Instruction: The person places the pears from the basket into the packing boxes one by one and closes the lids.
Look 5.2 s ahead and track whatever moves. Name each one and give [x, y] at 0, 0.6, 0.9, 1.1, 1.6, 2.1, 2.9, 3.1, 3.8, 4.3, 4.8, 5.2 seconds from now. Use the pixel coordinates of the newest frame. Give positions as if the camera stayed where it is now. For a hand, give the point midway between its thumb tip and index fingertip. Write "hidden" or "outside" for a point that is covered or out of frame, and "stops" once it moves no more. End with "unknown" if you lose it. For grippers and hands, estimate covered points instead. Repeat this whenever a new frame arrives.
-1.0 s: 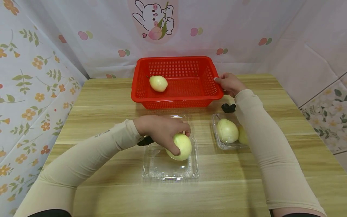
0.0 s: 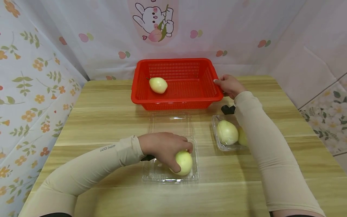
left hand: [184, 163] [185, 161] [185, 158] [185, 156] [184, 150] [182, 136] [176, 113] [172, 104] [169, 85] [163, 72] [162, 67] [161, 67]

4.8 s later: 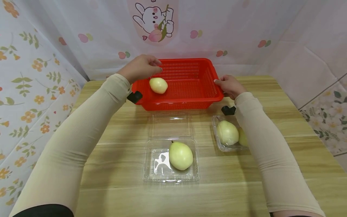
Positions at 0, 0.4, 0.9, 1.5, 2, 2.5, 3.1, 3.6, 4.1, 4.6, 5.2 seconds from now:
pale yellow pear: [158, 86] [158, 86] [158, 86] [158, 86] [160, 86] [161, 88] [161, 88] [162, 85] [168, 78] stops
left hand: [163, 67] [162, 68] [161, 73] [161, 78] [164, 81] [165, 85] [166, 87] [167, 84] [174, 77] stops

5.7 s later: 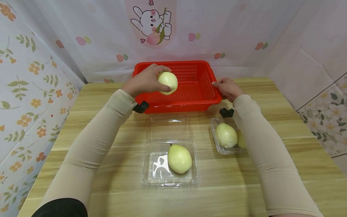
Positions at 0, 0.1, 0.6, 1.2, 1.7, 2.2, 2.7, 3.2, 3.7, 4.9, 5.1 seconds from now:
pale yellow pear: [168, 83] [167, 84] [164, 91] [163, 101] [163, 110] [161, 120] [167, 140] [163, 152] [162, 162] stops
left hand: [172, 82] [172, 82] [170, 91] [168, 100] [168, 111] [167, 122] [170, 141] [166, 154] [165, 163] stops

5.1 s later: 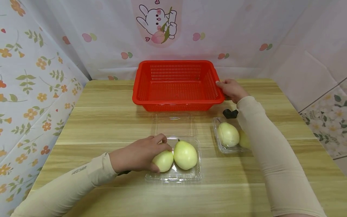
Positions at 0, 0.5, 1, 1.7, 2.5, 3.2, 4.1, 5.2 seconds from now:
pale yellow pear: [185, 155] [185, 155] [185, 155] [185, 155] [185, 155] [185, 157] [184, 163] [184, 156]
left hand: [166, 163] [164, 151] [156, 130] [148, 125] [152, 133] [152, 136] [151, 141] [151, 133]
right hand: [219, 84] [228, 82] [220, 97] [204, 118] [196, 130] [198, 129] stops

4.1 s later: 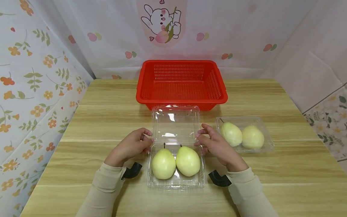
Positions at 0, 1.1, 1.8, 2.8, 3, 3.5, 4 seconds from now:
pale yellow pear: [188, 162] [188, 155] [188, 148] [187, 143] [186, 141] [186, 140] [185, 138]
pale yellow pear: [164, 165] [164, 157] [165, 150] [164, 144] [164, 143] stops
clear plastic clamshell box: [177, 160] [177, 153] [177, 147] [176, 145] [176, 144] stops
left hand: [154, 140] [154, 132] [153, 127] [153, 132] stops
right hand: [201, 130] [203, 128] [206, 123] [201, 129] stops

